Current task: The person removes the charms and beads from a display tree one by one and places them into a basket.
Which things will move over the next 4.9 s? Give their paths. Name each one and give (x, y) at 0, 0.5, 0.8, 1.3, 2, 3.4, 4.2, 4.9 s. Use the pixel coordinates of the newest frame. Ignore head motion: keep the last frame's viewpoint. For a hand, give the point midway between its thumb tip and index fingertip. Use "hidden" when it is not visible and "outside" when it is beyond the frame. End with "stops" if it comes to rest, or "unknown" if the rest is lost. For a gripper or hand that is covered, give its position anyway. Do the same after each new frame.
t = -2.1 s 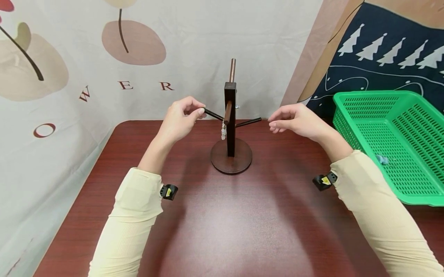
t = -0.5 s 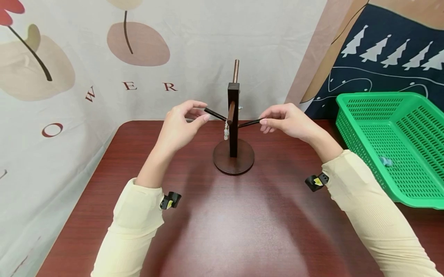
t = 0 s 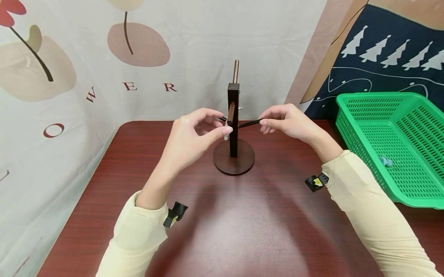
blue charm keychain: (241, 109) (241, 109) (241, 109) (241, 109) (241, 109) (241, 109) (252, 111) (252, 112)
left hand: (221, 124) (227, 123) (226, 120) (224, 120) (208, 114) (199, 101) stops
right hand: (255, 122) (255, 128) (256, 127) (256, 125) (260, 125) (260, 118) (244, 112) (242, 113)

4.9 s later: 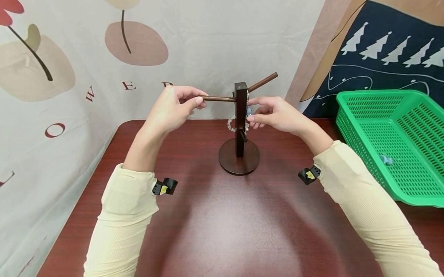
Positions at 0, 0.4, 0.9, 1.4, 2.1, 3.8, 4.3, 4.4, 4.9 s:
blue charm keychain: (249, 111) (250, 111) (256, 110) (264, 105) (275, 99) (288, 95) (295, 98) (298, 100) (312, 98)
right hand: (241, 112) (243, 113) (248, 111) (257, 106) (267, 100) (280, 97) (287, 99) (289, 101) (304, 100)

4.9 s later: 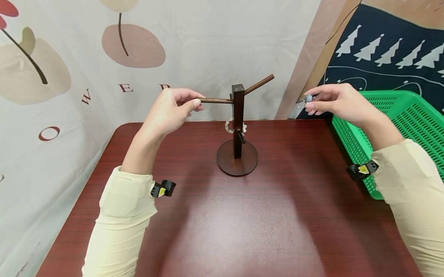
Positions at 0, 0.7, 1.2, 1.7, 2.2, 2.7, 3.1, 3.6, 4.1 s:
blue charm keychain: (308, 99) (331, 98) (352, 98) (370, 100) (381, 102) hidden hidden hidden hidden
right hand: (301, 101) (324, 100) (342, 101) (358, 102) (369, 104) (377, 104) (376, 101) (365, 100) (347, 102)

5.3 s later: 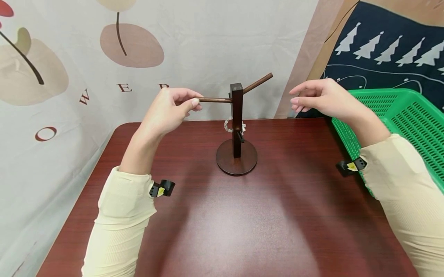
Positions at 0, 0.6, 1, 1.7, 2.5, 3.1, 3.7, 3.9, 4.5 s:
right hand: (286, 97) (269, 83) (262, 79) (262, 79) (264, 79) (264, 79) (264, 79) (265, 80) (273, 92)

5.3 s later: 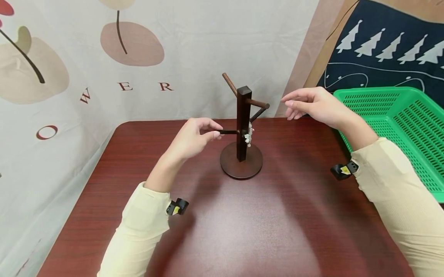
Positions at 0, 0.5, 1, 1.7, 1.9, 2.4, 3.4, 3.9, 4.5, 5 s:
white bead bracelet: (248, 135) (248, 135) (248, 135) (248, 135) (248, 135) (246, 137) (248, 137) (251, 135) (255, 131) (261, 127)
right hand: (279, 103) (276, 110) (266, 122) (248, 137) (245, 138) (242, 139) (245, 139) (249, 136) (255, 133) (261, 128)

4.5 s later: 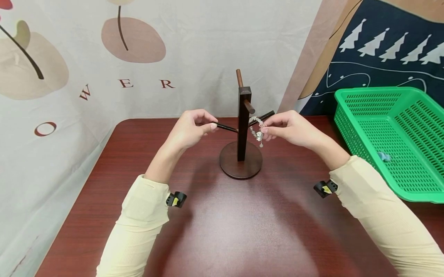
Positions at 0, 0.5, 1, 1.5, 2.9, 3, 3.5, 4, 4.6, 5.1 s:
white bead bracelet: (257, 130) (263, 126) (270, 121) (276, 117) (318, 94) (322, 93) (344, 92) (369, 96) (391, 105) hidden
right hand: (257, 132) (263, 127) (270, 122) (276, 117) (317, 94) (322, 93) (341, 93) (367, 94) (390, 99) (397, 104)

